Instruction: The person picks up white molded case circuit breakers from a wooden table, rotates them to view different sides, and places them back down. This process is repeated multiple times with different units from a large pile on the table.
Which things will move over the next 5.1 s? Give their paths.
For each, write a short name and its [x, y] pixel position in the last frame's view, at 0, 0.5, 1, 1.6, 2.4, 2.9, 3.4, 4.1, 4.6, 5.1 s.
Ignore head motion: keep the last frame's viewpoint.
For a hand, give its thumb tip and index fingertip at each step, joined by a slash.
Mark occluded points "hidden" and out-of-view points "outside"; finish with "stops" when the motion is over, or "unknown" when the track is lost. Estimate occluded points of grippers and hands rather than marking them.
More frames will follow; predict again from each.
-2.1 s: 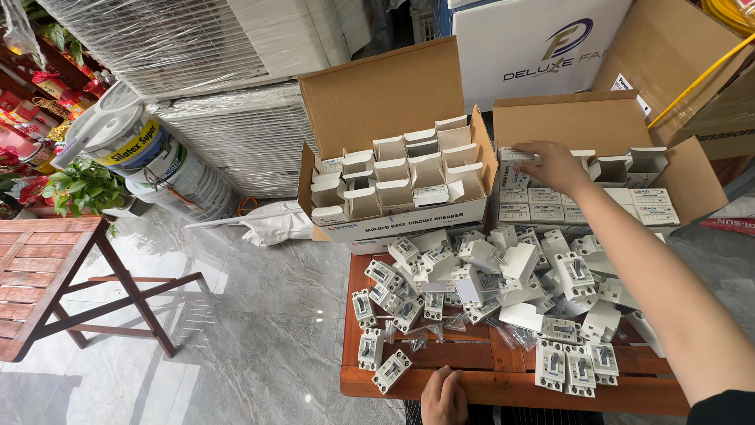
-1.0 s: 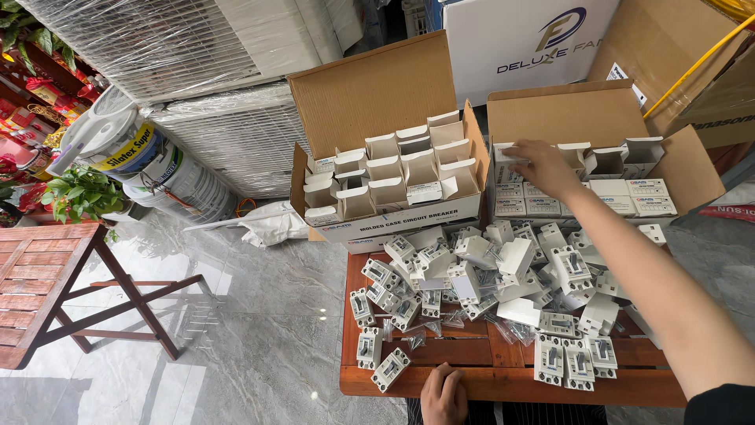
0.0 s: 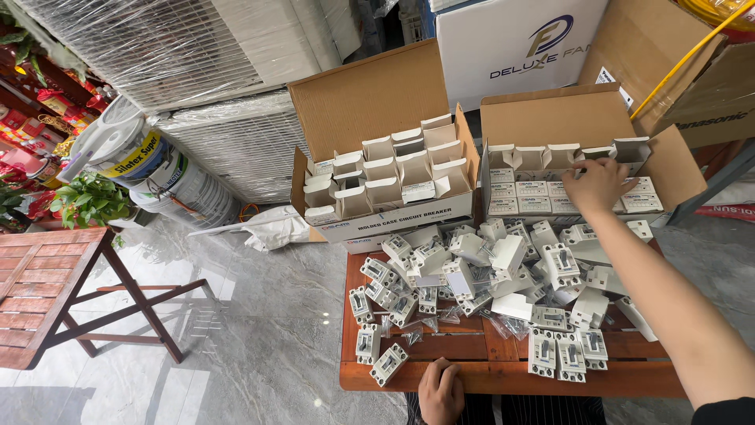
small white breaker box: [596, 157] [611, 140] [601, 324] [474, 354] [474, 331] stops
white circuit breaker: [388, 364] [388, 364] [388, 364] [388, 364] [391, 359] [394, 356] [463, 380] [505, 373] [513, 393] [508, 389]
left hand: [450, 372]/[458, 368] [453, 373]/[459, 369] [459, 388]/[461, 372] [480, 365]/[461, 335] [408, 336]/[403, 316] [392, 356]/[391, 350] [461, 383]/[452, 379] [493, 399]/[473, 349] [508, 409]/[508, 367] [509, 406]/[494, 357]
right hand: [573, 172]/[572, 167] [590, 153]/[591, 144] [586, 332]/[591, 341] [496, 403]/[495, 383] [482, 384]/[481, 351] [479, 407]/[473, 386] outside/[472, 357] [535, 382]/[523, 333] [549, 378]/[511, 350] [537, 413]/[518, 355]

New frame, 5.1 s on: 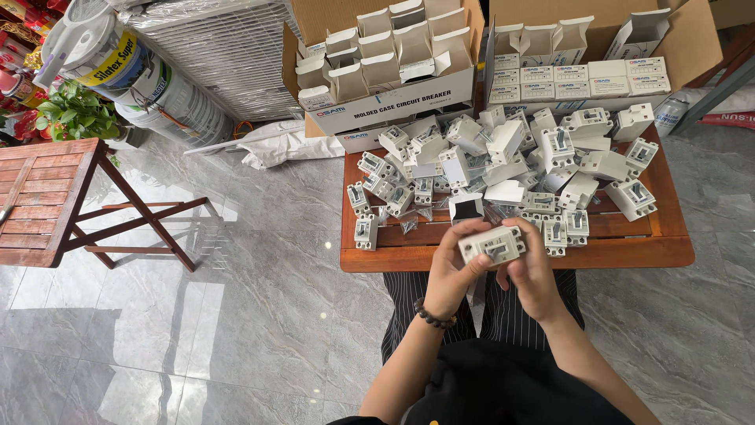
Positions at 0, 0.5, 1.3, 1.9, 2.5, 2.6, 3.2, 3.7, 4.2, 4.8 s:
white circuit breaker: [492, 247] [499, 249] [484, 255] [482, 270] [485, 267] [486, 259] [485, 265] [477, 271] [484, 266] [480, 262]
left hand: [491, 255]/[482, 220] [473, 246]/[479, 221] [492, 251]/[471, 228] [467, 243]/[490, 238] [486, 259]/[492, 240] [487, 269]/[476, 221] [477, 260]/[489, 237] [472, 245]/[480, 240] [460, 249]/[477, 236] [453, 240]/[466, 235]
right hand: [515, 259]/[504, 221] [510, 247]/[511, 233] [504, 253]/[490, 241] [496, 277]/[493, 267] [501, 274]/[501, 265] [512, 274]/[507, 266] [480, 288]/[504, 275] [484, 296]/[495, 275] [483, 297]/[498, 272] [494, 293]/[495, 267]

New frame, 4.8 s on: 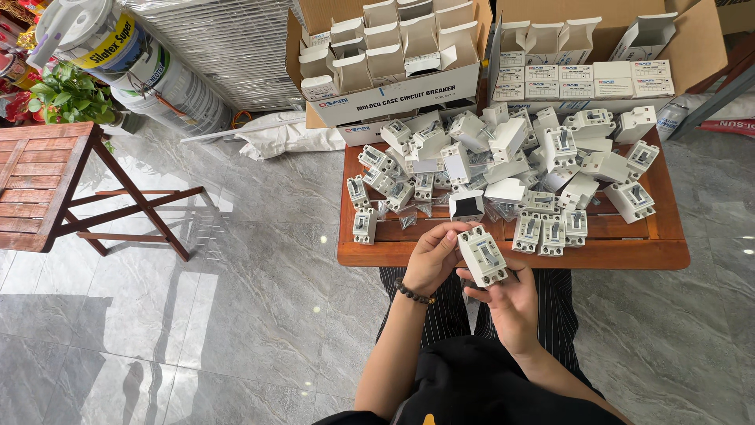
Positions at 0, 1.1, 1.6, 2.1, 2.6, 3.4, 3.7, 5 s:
white circuit breaker: [483, 256] [493, 252] [482, 255] [486, 248] [482, 243] [489, 244] [480, 245] [466, 234]
left hand: [455, 234]/[468, 230] [486, 265]/[466, 216] [502, 275]/[483, 233] [484, 258]/[471, 229] [448, 250]/[443, 215] [483, 268]/[462, 262] [486, 271]/[464, 268] [460, 246]/[450, 219]
right hand: [494, 287]/[496, 262] [530, 262]/[505, 252] [512, 250]/[476, 269] [515, 265]/[505, 244] [496, 263]/[503, 232] [509, 245]/[512, 225] [466, 267]/[487, 221] [458, 210]/[456, 200]

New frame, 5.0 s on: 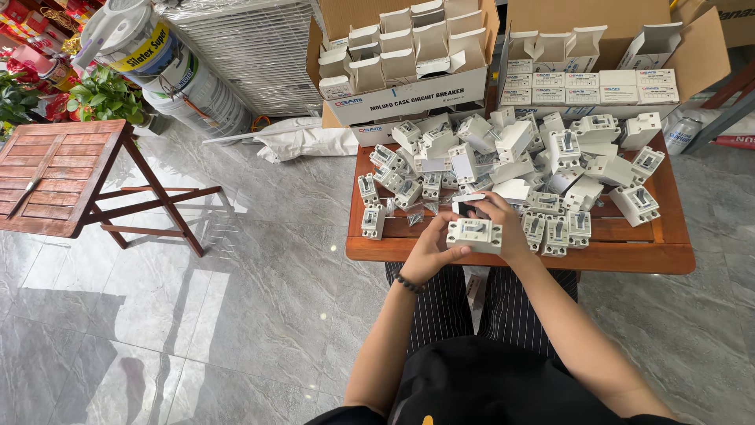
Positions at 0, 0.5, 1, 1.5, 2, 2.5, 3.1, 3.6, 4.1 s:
white circuit breaker: [474, 234] [463, 210] [468, 203] [471, 205] [467, 210] stops
small clear bag of screws: [390, 208] [390, 208] [390, 208] [390, 208] [390, 208] [390, 207] [432, 215] [458, 232] [466, 235]
left hand: [469, 248]/[459, 222] [462, 221]/[448, 202] [459, 211]/[469, 178] [459, 217]/[467, 189] [466, 220]/[469, 213] [402, 230]/[402, 221] [423, 222]/[425, 211] [441, 232]/[448, 232] [452, 234]/[447, 220]
right hand: [468, 215]/[466, 205] [481, 218]/[475, 197] [477, 217]/[481, 200] [479, 216]/[481, 209] [479, 214]/[476, 212] [483, 214]/[481, 205] [470, 233]/[471, 218] [478, 236]/[470, 229] [483, 247]/[484, 235]

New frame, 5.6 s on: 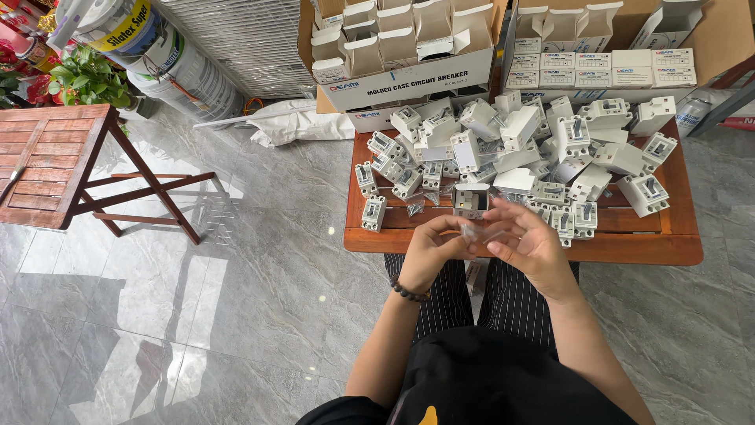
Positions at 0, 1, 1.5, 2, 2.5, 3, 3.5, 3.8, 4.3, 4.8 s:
small clear bag of screws: [474, 234] [470, 215] [478, 236] [462, 207] hidden hidden hidden hidden hidden hidden
left hand: [470, 239]/[472, 227] [472, 236]/[487, 230] [474, 243]/[473, 239] [459, 210]/[452, 193] [481, 203]/[485, 196] [455, 203]/[458, 200] [462, 197]/[450, 176] [458, 208]/[470, 192] [453, 203]/[462, 197] [456, 201]/[462, 196]
right hand: [488, 249]/[495, 202] [492, 230]/[487, 211] [482, 240]/[480, 231] [487, 206]/[495, 193] [488, 201]/[490, 194] [489, 198]/[487, 196] [480, 199]/[481, 180] [483, 206]/[477, 192] [479, 204]/[476, 199] [479, 206]/[475, 201]

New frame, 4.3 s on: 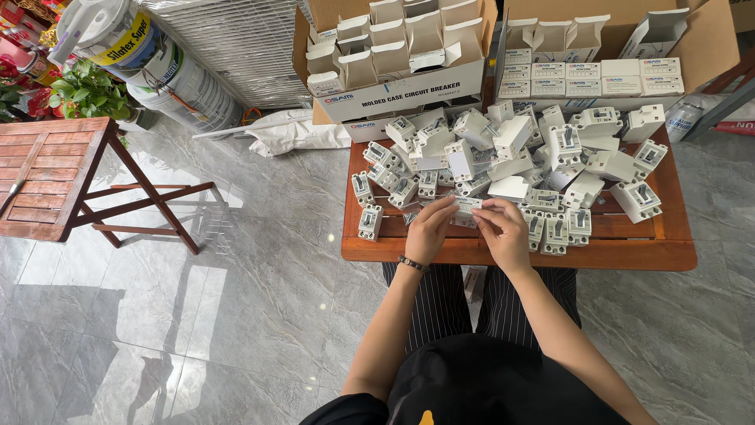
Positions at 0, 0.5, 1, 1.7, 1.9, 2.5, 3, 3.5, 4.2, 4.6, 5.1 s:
small white breaker box: [467, 210] [467, 208] [460, 207] [560, 79] [633, 16] [657, 41] [650, 51] stops
small white breaker box: [655, 34] [655, 34] [655, 34] [655, 34] [655, 34] [655, 34] [655, 34] [644, 26] [655, 46] [488, 228] [457, 214]
left hand: [449, 213]/[458, 207] [452, 211]/[458, 206] [451, 217]/[453, 213] [444, 242]/[442, 226] [442, 243]/[442, 227] [441, 248]/[440, 233] [443, 249]/[443, 236] [443, 246]/[447, 236] [448, 246]/[450, 236] [477, 257]/[463, 225] [455, 230]/[441, 202]
right hand: [475, 214]/[471, 209] [474, 215]/[471, 211] [463, 222]/[471, 217] [577, 99]/[570, 55] [635, 29]/outside [665, 38]/[662, 12] [660, 59]/[657, 36] [625, 55]/[612, 51] [653, 57]/[689, 24] [469, 240]/[465, 227] [466, 236]/[486, 214]

